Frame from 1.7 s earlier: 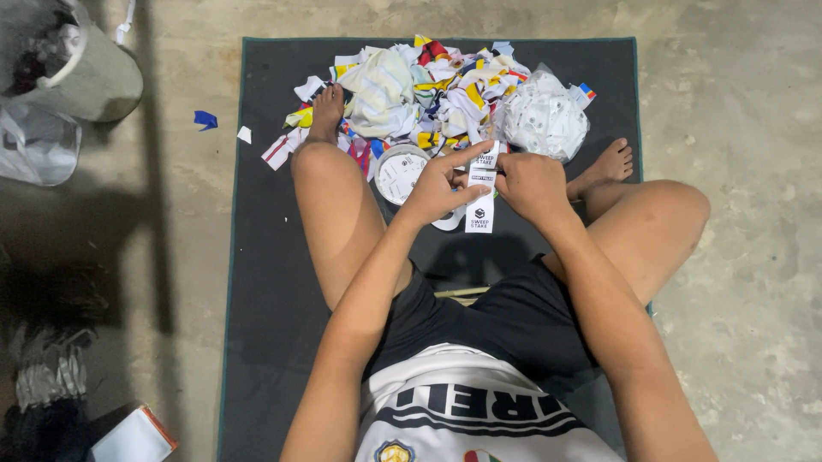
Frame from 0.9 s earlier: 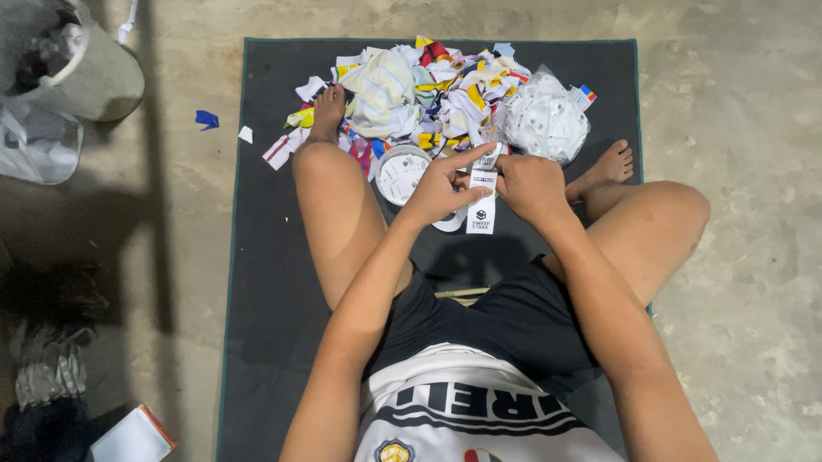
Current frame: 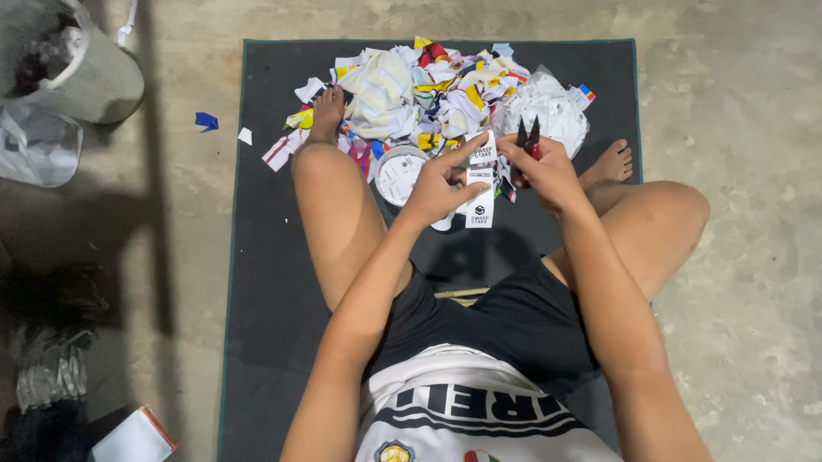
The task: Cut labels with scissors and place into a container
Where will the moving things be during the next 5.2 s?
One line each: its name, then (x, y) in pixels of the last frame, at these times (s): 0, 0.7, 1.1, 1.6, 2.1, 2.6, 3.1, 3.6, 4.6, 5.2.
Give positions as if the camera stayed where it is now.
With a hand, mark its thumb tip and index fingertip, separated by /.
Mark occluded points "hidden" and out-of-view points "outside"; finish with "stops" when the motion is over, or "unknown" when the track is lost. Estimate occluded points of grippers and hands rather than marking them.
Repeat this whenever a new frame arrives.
red-handled thread snips: (529, 142) (560, 130) (559, 132) (556, 130) (554, 127) (551, 131) (528, 141) (498, 166) (509, 151) (498, 162)
white printed label ribbon: (483, 150) (496, 152) (491, 164) (490, 160) (492, 154) (489, 158) (482, 164) (459, 152) (471, 149) (480, 153)
white cut label: (479, 199) (461, 168) (423, 128) (406, 138) hidden hidden hidden hidden hidden hidden
left hand: (487, 186)/(486, 132) (460, 156)/(443, 116) (413, 116)/(408, 111) (401, 139)/(400, 134) (403, 181)/(402, 171) (425, 143)/(414, 136) (463, 136)/(467, 108) (439, 124)/(442, 99) (477, 164)/(476, 113) (483, 178)/(491, 131)
right hand: (502, 145)/(499, 144) (527, 126)/(531, 128) (526, 129)/(531, 129) (524, 127)/(529, 127) (522, 126)/(527, 126) (519, 130)/(523, 130) (497, 146)/(503, 144) (482, 179)/(485, 178) (509, 164)/(514, 155) (502, 166)/(510, 162)

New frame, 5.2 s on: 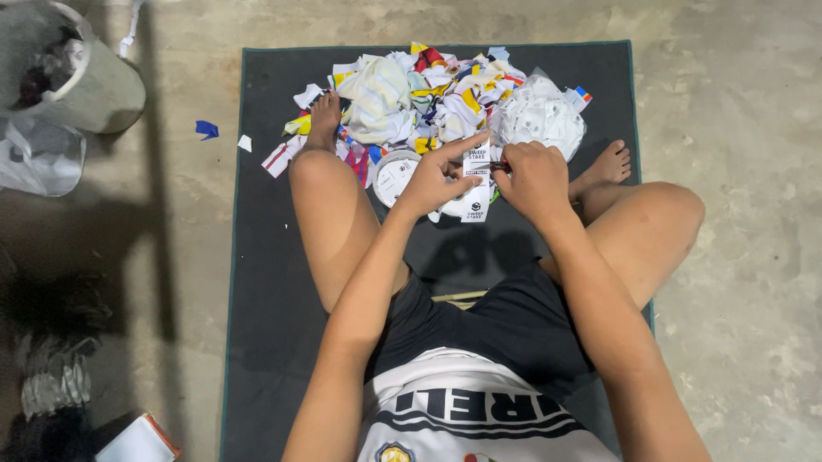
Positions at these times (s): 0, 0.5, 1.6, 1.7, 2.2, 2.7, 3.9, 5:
red-handled thread snips: (496, 166) (495, 166) (493, 167) (493, 167) (493, 166) (493, 167) (494, 170) (555, 129)
white printed label ribbon: (477, 157) (478, 157) (477, 157) (477, 157) (477, 156) (478, 156) (481, 155) (510, 138)
right hand: (500, 169)/(507, 165) (497, 168)/(506, 164) (496, 169)/(506, 168) (495, 170)/(507, 168) (494, 168)/(506, 168) (494, 167)/(505, 168) (486, 170)/(499, 171) (525, 132)/(530, 136)

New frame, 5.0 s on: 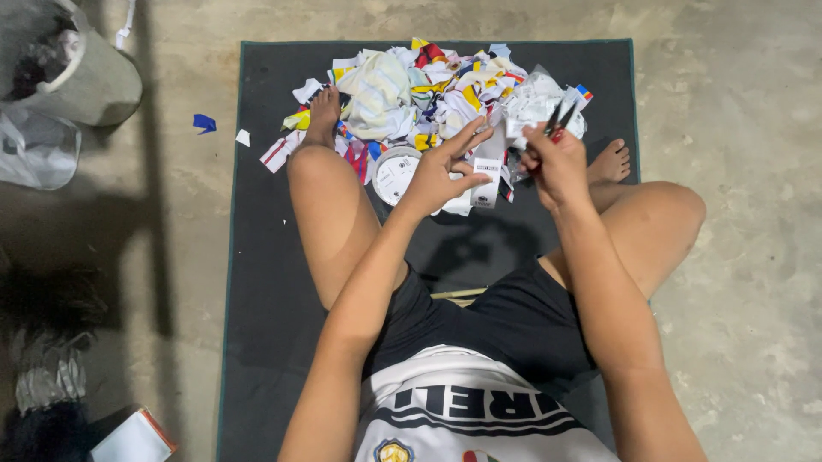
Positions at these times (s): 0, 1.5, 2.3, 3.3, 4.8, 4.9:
red-handled thread snips: (555, 126) (571, 124) (556, 130) (507, 156) (504, 170) (500, 175)
white printed label ribbon: (510, 135) (501, 151) (494, 156) (466, 157) (471, 183) (467, 185)
white cut label: (485, 181) (405, 161) hidden hidden hidden hidden
left hand: (487, 181)/(481, 117) (401, 150)/(399, 149) (468, 134)/(470, 123) (464, 145)/(459, 107) (476, 187)/(490, 148) (473, 193)/(493, 147)
right hand: (525, 128)/(530, 133) (539, 120)/(547, 125) (528, 128)/(533, 131) (481, 175)/(484, 171) (480, 180)/(481, 168) (476, 191)/(468, 175)

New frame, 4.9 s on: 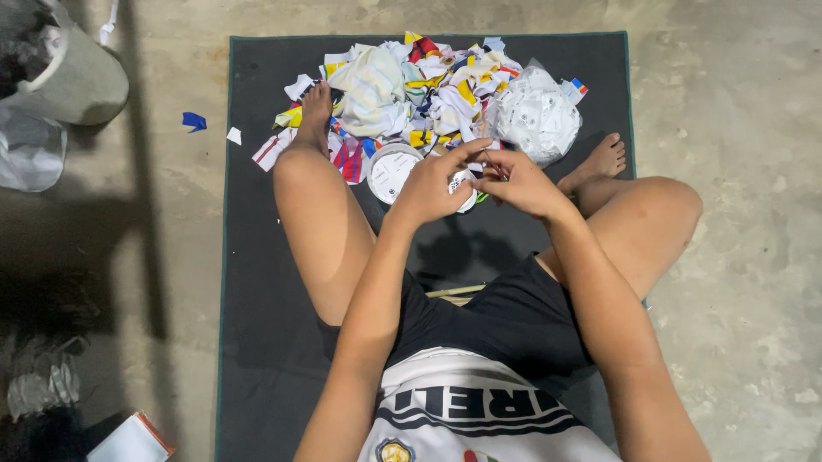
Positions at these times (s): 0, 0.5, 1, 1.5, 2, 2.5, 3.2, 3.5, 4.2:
red-handled thread snips: (496, 169) (499, 156) (521, 153) (555, 166) (580, 151) (512, 153) (473, 172) (507, 152) (558, 124)
white printed label ribbon: (462, 180) (471, 151) (481, 131) (509, 155) (534, 148) (484, 161) (462, 174) (475, 164) (499, 177)
left hand: (469, 188)/(489, 141) (466, 156)/(469, 137) (450, 145)/(448, 141) (477, 206)/(468, 182) (510, 224)/(513, 213) (485, 159)/(487, 140) (465, 136)/(463, 116) (447, 128)/(445, 119) (491, 151)/(490, 154)
right hand: (472, 186)/(463, 170) (489, 156)/(506, 154) (521, 136)/(521, 151) (564, 139)/(553, 170) (589, 126)/(577, 155) (504, 166)/(506, 135) (476, 168)/(469, 149) (508, 155)/(504, 138) (522, 146)/(521, 142)

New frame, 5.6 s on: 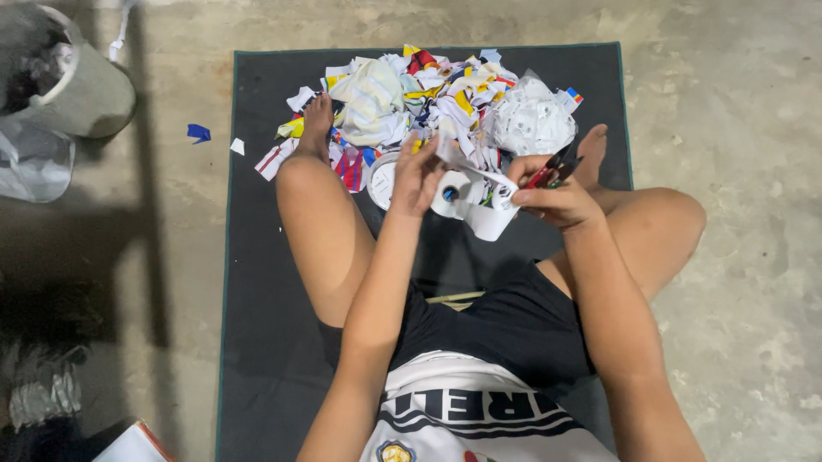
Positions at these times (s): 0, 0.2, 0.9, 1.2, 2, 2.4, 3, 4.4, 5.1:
red-handled thread snips: (550, 171) (533, 177) (531, 162) (543, 152) (645, 127) (503, 173) (518, 165) (765, 138) (633, 43)
white printed label ribbon: (485, 190) (457, 178) (471, 174) (481, 166) (541, 159) (472, 181) (473, 177) (625, 140) (524, 91)
left hand: (436, 140)/(418, 130) (402, 131)/(370, 123) (462, 151)/(435, 120) (481, 185)/(470, 130) (486, 217)/(489, 153) (478, 184)/(457, 126) (477, 174)/(448, 118) (514, 193)/(526, 147) (478, 186)/(479, 168)
right hand: (512, 197)/(507, 188) (500, 205)/(497, 195) (493, 181)/(495, 168) (500, 167)/(504, 153) (603, 113)/(609, 112) (486, 183)/(478, 158) (484, 180)/(478, 161) (772, 105)/(787, 62) (596, 28)/outside

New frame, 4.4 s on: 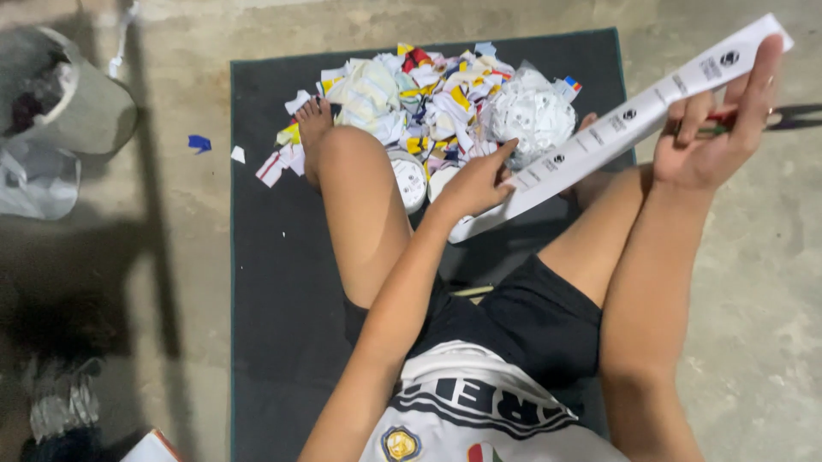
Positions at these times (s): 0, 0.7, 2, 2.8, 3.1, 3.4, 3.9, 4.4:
red-handled thread snips: (758, 118) (619, 30) hidden (498, 105) (504, 114) (506, 123) (498, 133) (497, 134)
white printed label ribbon: (616, 128) (513, 85) (475, 99) (453, 131) (466, 134) (470, 140) (476, 147) (476, 149)
left hand: (509, 187)/(519, 141) (472, 182)/(473, 164) (480, 91)/(467, 45) (447, 116)/(434, 65) (464, 133)/(463, 76) (469, 141)/(473, 84) (477, 150)/(483, 94) (476, 152)/(484, 96)
right hand: (762, 84)/(775, 39) (581, 17)/outside (489, 126)/(490, 124) (494, 115)/(484, 107) (491, 124)/(505, 124) (509, 127)/(519, 132) (497, 129)/(509, 136) (500, 130)/(508, 138)

